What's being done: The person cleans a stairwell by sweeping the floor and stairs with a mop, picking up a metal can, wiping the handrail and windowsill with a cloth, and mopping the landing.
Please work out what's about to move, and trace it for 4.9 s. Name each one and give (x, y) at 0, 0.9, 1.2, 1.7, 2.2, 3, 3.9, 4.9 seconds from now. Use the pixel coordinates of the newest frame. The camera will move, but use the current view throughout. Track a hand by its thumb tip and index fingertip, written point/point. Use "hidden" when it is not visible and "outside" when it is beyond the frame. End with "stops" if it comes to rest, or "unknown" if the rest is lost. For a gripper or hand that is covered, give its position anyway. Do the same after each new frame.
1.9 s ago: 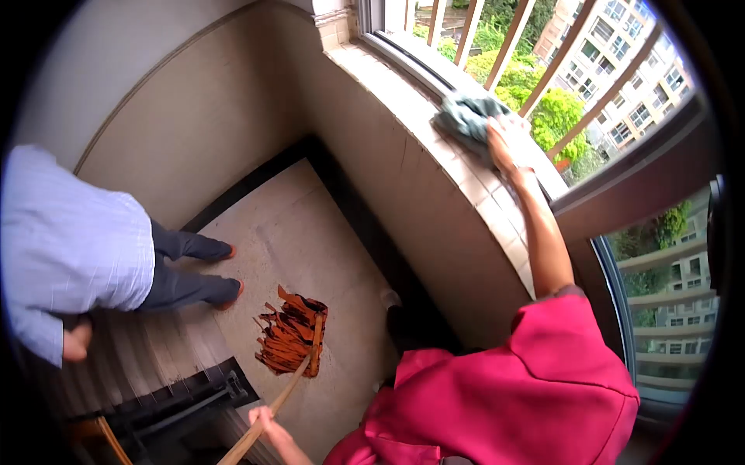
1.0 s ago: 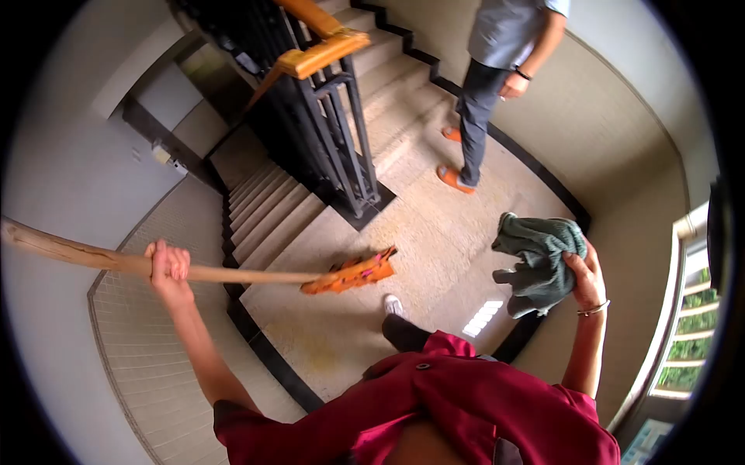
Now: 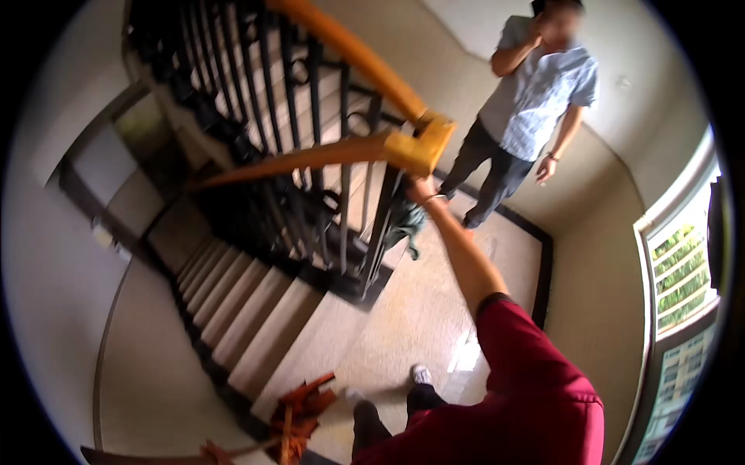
orange strip mop with wooden handle: (297, 416) (260, 369) (256, 361) (263, 267) (332, 262) (456, 172) (500, 176) (453, 145)
grey-green cloth: (407, 222) (354, 162) (326, 166) (301, 144) (301, 144) (301, 144) hidden hidden
left hand: (205, 445)/(209, 444) (178, 375)/(185, 390) (185, 374)/(192, 390) (297, 316)/(292, 319) (370, 325)/(364, 329) (502, 209)/(500, 210) (511, 212)/(513, 213) (459, 178)/(457, 176)
right hand: (408, 184)/(405, 166) (344, 142)/(355, 118) (300, 149)/(311, 139) (303, 128)/(286, 122) (480, 177)/(480, 173) (617, 168)/(615, 165) (542, 245)/(545, 245) (507, 154)/(506, 152)

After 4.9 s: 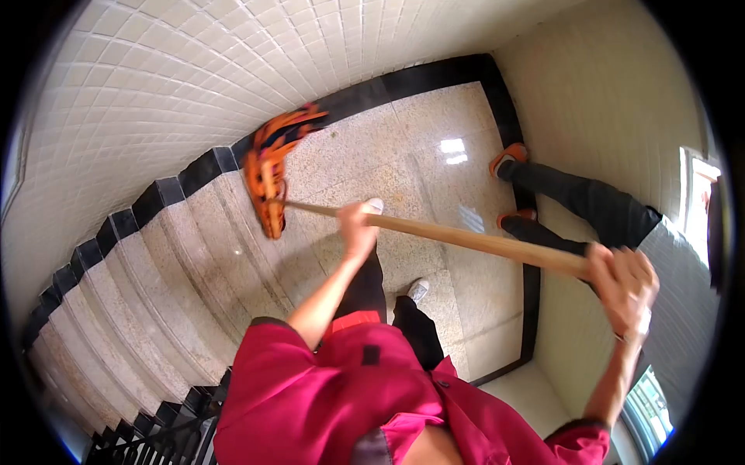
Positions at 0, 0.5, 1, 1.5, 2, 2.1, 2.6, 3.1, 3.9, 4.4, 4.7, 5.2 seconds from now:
orange strip mop with wooden handle: (271, 174) (396, 269) (439, 342) (363, 388) (391, 319) (388, 297) (317, 218) (374, 282) (353, 258) (343, 287) (339, 278) (440, 370)
left hand: (377, 210)/(370, 218) (468, 260)/(468, 260) (489, 368)/(488, 368) (414, 370)/(416, 370) (459, 382)/(464, 380) (456, 376)/(459, 374) (384, 280)/(385, 278) (429, 398)/(430, 397) (413, 362)/(412, 361) (429, 396)/(432, 394) (396, 332)/(395, 331) (464, 357)/(457, 357)
right hand: (602, 259)/(603, 251) (577, 396)/(579, 393) (571, 456)/(572, 456) (511, 444)/(511, 445) (501, 445)/(502, 445) (492, 437)/(494, 436) (448, 391)/(449, 385) (452, 451)/(456, 449) (455, 438)/(458, 433) (482, 439)/(483, 437) (470, 409)/(471, 406) (507, 449)/(508, 449)

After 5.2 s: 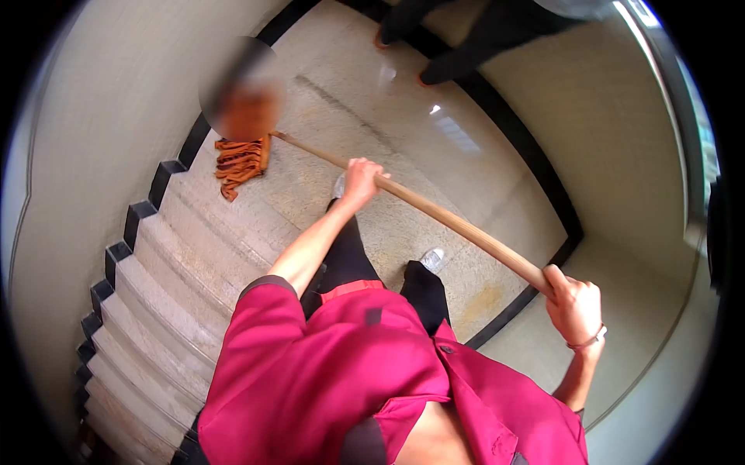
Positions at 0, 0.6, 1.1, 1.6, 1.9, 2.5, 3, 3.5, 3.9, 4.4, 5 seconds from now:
orange strip mop with wooden handle: (247, 137) (543, 268) (440, 300) (376, 398) (381, 391) (380, 398) (373, 360) (347, 386) (402, 380) (469, 364) (617, 225)
left hand: (388, 176)/(376, 179) (571, 346)/(573, 343) (520, 352)/(523, 350) (469, 359)/(463, 367) (470, 339)/(470, 339) (487, 371)/(484, 367) (497, 365)/(495, 364) (429, 375)/(429, 373) (508, 381)/(507, 376) (540, 360)/(539, 356) (587, 291)/(586, 290)
right hand: (556, 290)/(554, 286) (604, 461)/(611, 451) (607, 444)/(610, 438) (601, 421)/(593, 424) (603, 400)/(595, 401) (604, 360)/(603, 363) (596, 392)/(595, 392) (530, 410)/(529, 409) (601, 390)/(597, 386) (611, 370)/(611, 367) (616, 385)/(617, 379)

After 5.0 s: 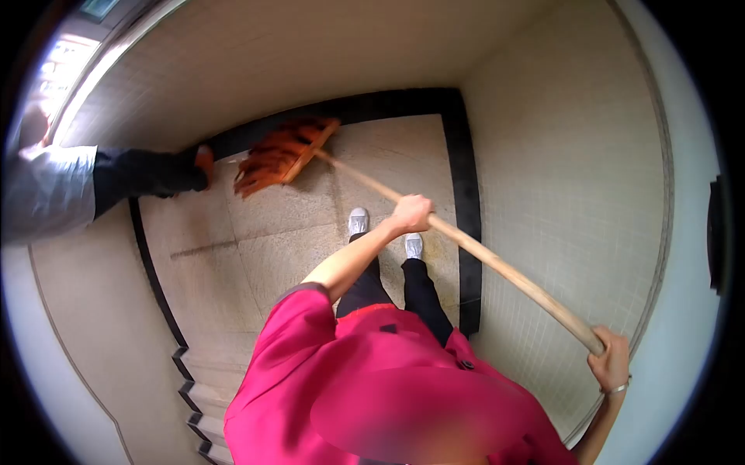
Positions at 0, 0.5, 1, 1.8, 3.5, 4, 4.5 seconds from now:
orange strip mop with wooden handle: (286, 155) (418, 129) (356, 123) (213, 128) (212, 120) hidden hidden
left hand: (430, 219)/(432, 216) (499, 268)/(499, 264) unknown
right hand: (600, 347)/(598, 333) (559, 408)/(565, 392) unknown

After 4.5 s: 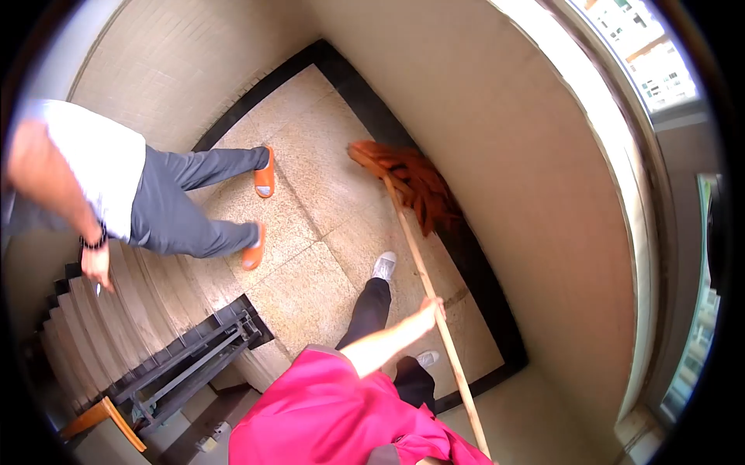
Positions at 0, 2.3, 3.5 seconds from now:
orange strip mop with wooden handle: hidden (201, 148) (83, 369)

